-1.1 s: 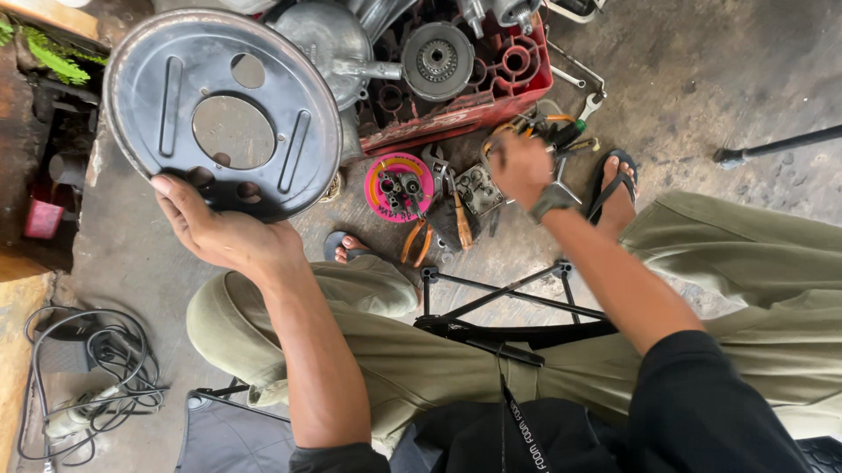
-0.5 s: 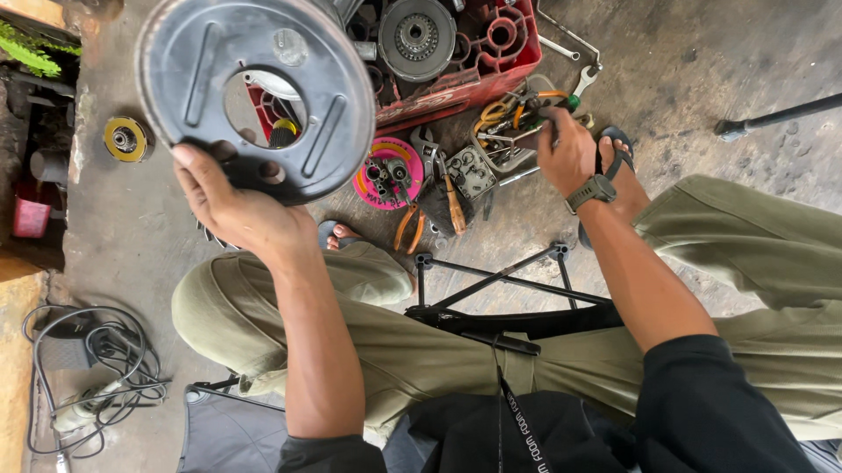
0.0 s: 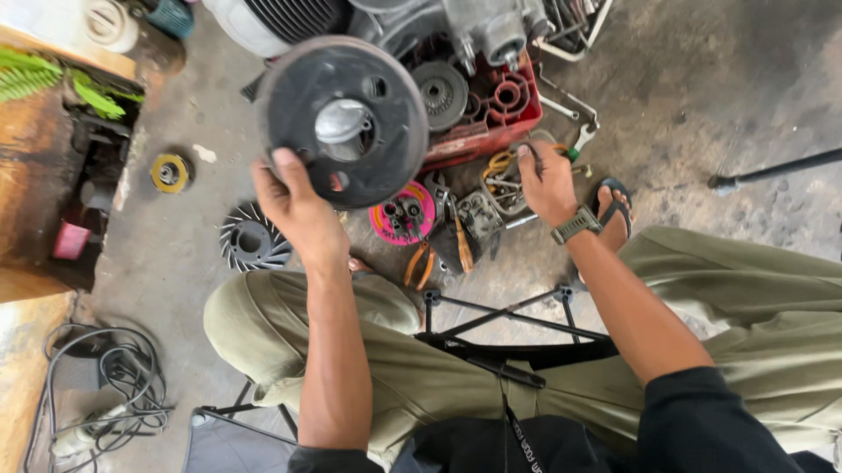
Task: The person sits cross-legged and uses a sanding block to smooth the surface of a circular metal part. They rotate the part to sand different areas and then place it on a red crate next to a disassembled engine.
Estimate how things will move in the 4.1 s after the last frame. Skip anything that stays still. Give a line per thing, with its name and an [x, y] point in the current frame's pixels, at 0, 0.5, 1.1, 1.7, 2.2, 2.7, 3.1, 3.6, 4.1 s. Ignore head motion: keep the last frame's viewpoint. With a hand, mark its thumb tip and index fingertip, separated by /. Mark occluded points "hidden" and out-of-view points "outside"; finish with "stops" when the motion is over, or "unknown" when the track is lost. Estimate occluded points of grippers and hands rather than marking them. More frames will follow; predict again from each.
round dark metal plate with holes: [342, 122] [525, 142] [607, 134] [612, 128] [613, 125] [598, 130] [592, 135] [588, 136] [553, 110]
round grey clutch gear: [439, 93] [439, 93] [446, 96] [421, 106] [417, 106] [420, 112] stops
thin dark hand tool: [533, 155] hidden hidden hidden hidden hidden hidden [667, 86] hidden
left hand: [288, 157]/[303, 160] [475, 182]/[477, 175] [483, 126]/[433, 85] [455, 127]/[413, 100] [446, 137]/[415, 96] [447, 150]/[417, 104] [468, 158]/[434, 120] [481, 156]/[476, 137] [503, 149]/[488, 136]
right hand: [531, 156]/[518, 157] [569, 132]/[564, 125] [672, 120]/[663, 135] [680, 116]/[673, 135] [681, 115]/[670, 129] [661, 118]/[651, 127] [651, 118]/[646, 132] [640, 92]/[647, 128] [595, 123]/[605, 106]

